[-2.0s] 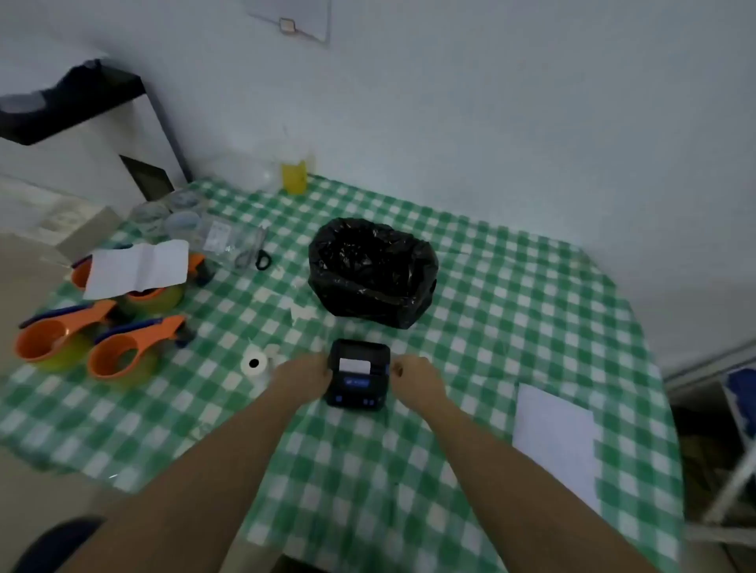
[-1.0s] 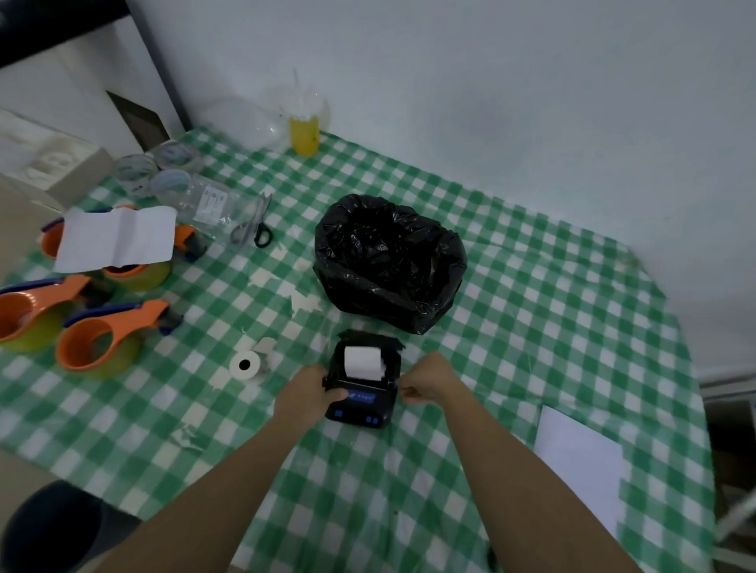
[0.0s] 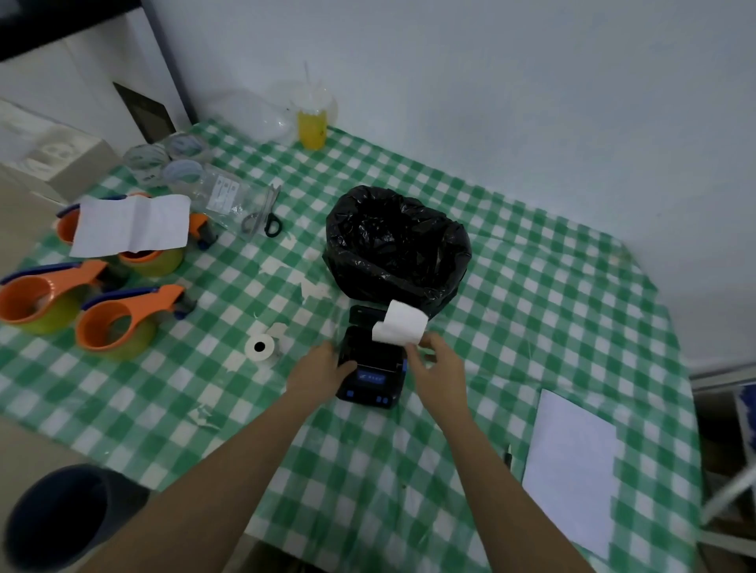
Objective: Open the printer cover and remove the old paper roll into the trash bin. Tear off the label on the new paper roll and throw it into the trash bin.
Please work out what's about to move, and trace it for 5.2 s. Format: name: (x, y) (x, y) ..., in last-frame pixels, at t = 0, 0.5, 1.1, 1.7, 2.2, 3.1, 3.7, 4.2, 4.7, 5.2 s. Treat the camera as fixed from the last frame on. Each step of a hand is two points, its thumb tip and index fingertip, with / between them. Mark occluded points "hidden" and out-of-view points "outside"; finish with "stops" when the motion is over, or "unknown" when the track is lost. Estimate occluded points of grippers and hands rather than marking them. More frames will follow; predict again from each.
white paper roll with loose end: (403, 324) (384, 262) stops
white paper roll: (260, 348) (256, 348) (274, 342) (381, 332) (410, 335) (400, 335) (394, 334) (402, 329) (391, 319) (359, 292)
small red-bordered white sticker: hidden hidden hidden (387, 331) (415, 335) (403, 332) (399, 331) (407, 327) (431, 295) hidden
left hand: (354, 359)/(334, 352) (316, 332)/(304, 314) (272, 355)/(264, 329) (369, 326)/(374, 296) (410, 307)/(403, 323) (404, 296)/(403, 327) (400, 297)/(391, 326) (406, 289)/(400, 319) (392, 280)/(397, 308) (352, 257)/(347, 283)
right hand: (410, 345)/(408, 342) (406, 268)/(418, 251) (360, 320)/(353, 311) (394, 330)/(390, 315) (442, 319)/(433, 305) (426, 319)/(418, 321) (420, 323)/(413, 327) (429, 316)/(424, 320) (453, 288)/(447, 285) (419, 252)/(420, 255)

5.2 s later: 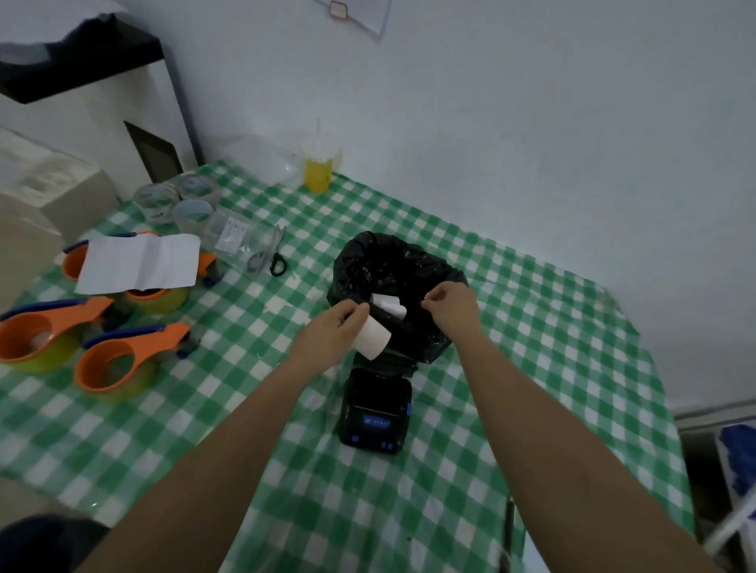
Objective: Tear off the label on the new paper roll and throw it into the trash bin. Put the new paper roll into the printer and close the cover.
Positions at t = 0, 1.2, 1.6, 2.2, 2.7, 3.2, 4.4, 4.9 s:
white paper roll: (371, 338) (388, 385) (383, 391) (381, 389) (381, 390) (382, 391) (383, 408) (383, 408)
left hand: (367, 305)/(362, 330) (381, 357)/(382, 374) (363, 385)/(362, 368) (360, 407)/(365, 396) (365, 409)/(368, 396) (361, 350)/(370, 334) (358, 414)/(372, 383) (351, 395)/(373, 381)
right hand: (425, 299)/(426, 301) (384, 394)/(392, 369) (383, 402)/(390, 381) (381, 392)/(383, 373) (388, 401)/(389, 390) (390, 408)/(390, 407) (405, 428)/(396, 393) (408, 419)/(404, 409)

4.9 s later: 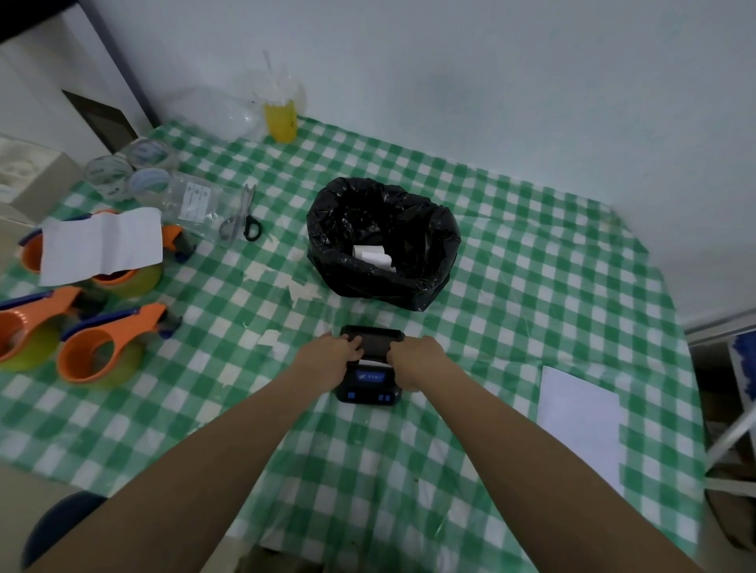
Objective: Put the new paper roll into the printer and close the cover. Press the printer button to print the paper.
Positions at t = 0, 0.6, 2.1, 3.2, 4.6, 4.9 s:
left hand: (342, 354)/(364, 337) (341, 381)/(333, 347) (349, 394)/(344, 365) (349, 394)/(346, 365) (337, 387)/(339, 364) (338, 388)/(340, 364)
right hand: (403, 370)/(399, 360) (411, 384)/(409, 360) (411, 403)/(405, 370) (409, 409)/(402, 372) (390, 398)/(397, 379) (390, 398)/(397, 379)

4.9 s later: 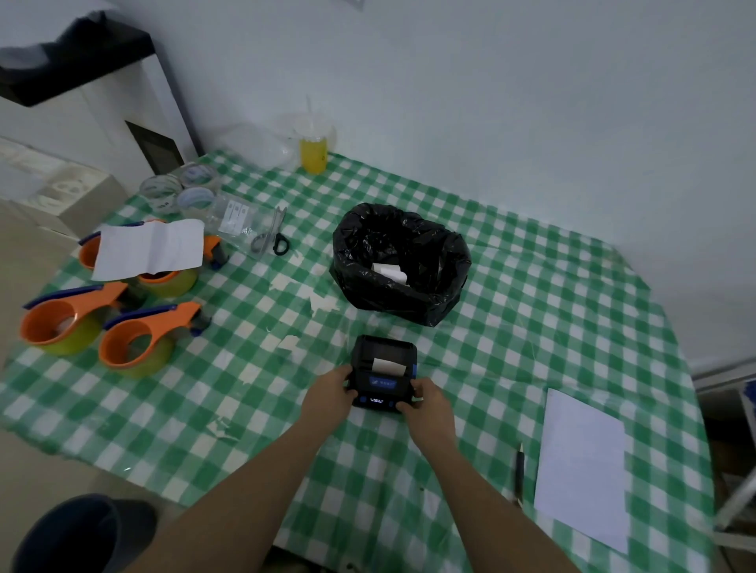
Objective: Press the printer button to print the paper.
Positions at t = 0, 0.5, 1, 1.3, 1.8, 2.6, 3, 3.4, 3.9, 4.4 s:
left hand: (352, 390)/(354, 369) (351, 391)/(354, 370) (349, 391)/(353, 369) (348, 390)/(354, 369) (351, 384)/(348, 364) (344, 379)/(342, 383) (342, 387)/(341, 389) (342, 395)/(342, 395) (347, 397)/(343, 396) (346, 390)/(341, 389)
right hand: (400, 404)/(408, 387) (402, 403)/(410, 385) (401, 403)/(409, 387) (401, 401)/(409, 385) (402, 398)/(410, 381) (413, 401)/(414, 393) (414, 410)/(415, 401) (418, 418)/(418, 408) (421, 417)/(422, 407) (417, 407)/(418, 397)

